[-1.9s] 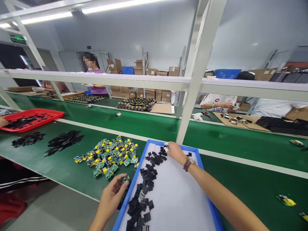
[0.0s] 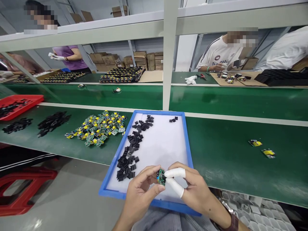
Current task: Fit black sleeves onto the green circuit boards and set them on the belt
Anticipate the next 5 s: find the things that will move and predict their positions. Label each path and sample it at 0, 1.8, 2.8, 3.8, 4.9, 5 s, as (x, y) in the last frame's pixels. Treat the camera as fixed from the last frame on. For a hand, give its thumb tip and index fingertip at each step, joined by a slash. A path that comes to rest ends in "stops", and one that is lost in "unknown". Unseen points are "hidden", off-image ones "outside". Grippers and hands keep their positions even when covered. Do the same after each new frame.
green circuit board with yellow transformer: (161, 177) (164, 189) (165, 184) (165, 184) (170, 189) (169, 188)
left hand: (164, 186)/(160, 169) (173, 201)/(166, 183) (166, 194)/(165, 184) (166, 194)/(164, 182) (169, 194)/(171, 181) (168, 193)/(170, 181)

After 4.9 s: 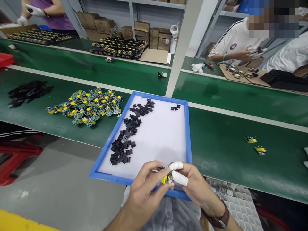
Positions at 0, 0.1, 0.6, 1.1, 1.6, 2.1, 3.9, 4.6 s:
green circuit board with yellow transformer: (167, 178) (166, 177) (165, 173) (170, 172) (172, 169) (171, 169) (164, 182) (170, 172)
left hand: (166, 182)/(171, 170) (164, 181)/(169, 170) (161, 180)/(164, 171) (159, 180)/(163, 171) (160, 180)/(163, 170) (159, 178)/(162, 170) (165, 183)/(165, 173) (159, 179)/(166, 171)
right hand: (171, 177)/(168, 172) (171, 174)/(168, 171) (168, 178)/(167, 176) (169, 173)/(164, 171) (168, 174)/(168, 172) (168, 174)/(167, 173) (167, 183)/(166, 178) (170, 176)/(165, 180)

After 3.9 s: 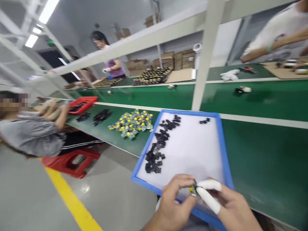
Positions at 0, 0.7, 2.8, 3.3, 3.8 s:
green circuit board with yellow transformer: (194, 189) (200, 182) outside outside outside
left hand: (199, 198)/(197, 185) (192, 193)/(198, 184) unknown
right hand: (201, 198)/(199, 192) (204, 191)/(198, 194) outside outside (180, 129)/(181, 129)

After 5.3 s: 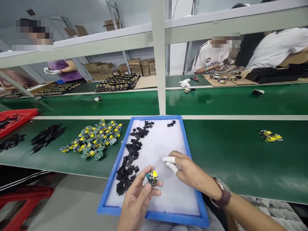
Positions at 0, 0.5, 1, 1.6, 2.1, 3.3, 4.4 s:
green circuit board with yellow transformer: (152, 178) (163, 177) (163, 185) (163, 188) (166, 189) (173, 191) (172, 191)
small black sleeve: hidden (169, 175) (170, 181) (172, 186) (172, 190) (176, 195) hidden
left hand: (150, 182)/(150, 168) (166, 188)/(163, 169) (162, 187)/(165, 174) (160, 190)/(165, 179) (169, 199)/(167, 181) (174, 197)/(175, 182) (169, 200)/(172, 182)
right hand: (172, 164)/(164, 165) (173, 176)/(169, 173) (176, 183)/(172, 181) (178, 189)/(173, 186) (177, 192)/(169, 189) (180, 195)/(175, 199) (177, 190)/(171, 190)

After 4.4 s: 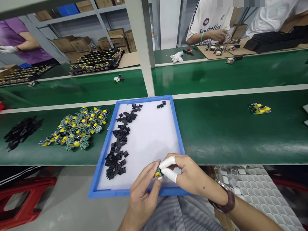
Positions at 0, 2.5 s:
green circuit board with yellow transformer: (159, 173) (245, 108)
right hand: (164, 171)/(157, 173) (233, 110)/(235, 106)

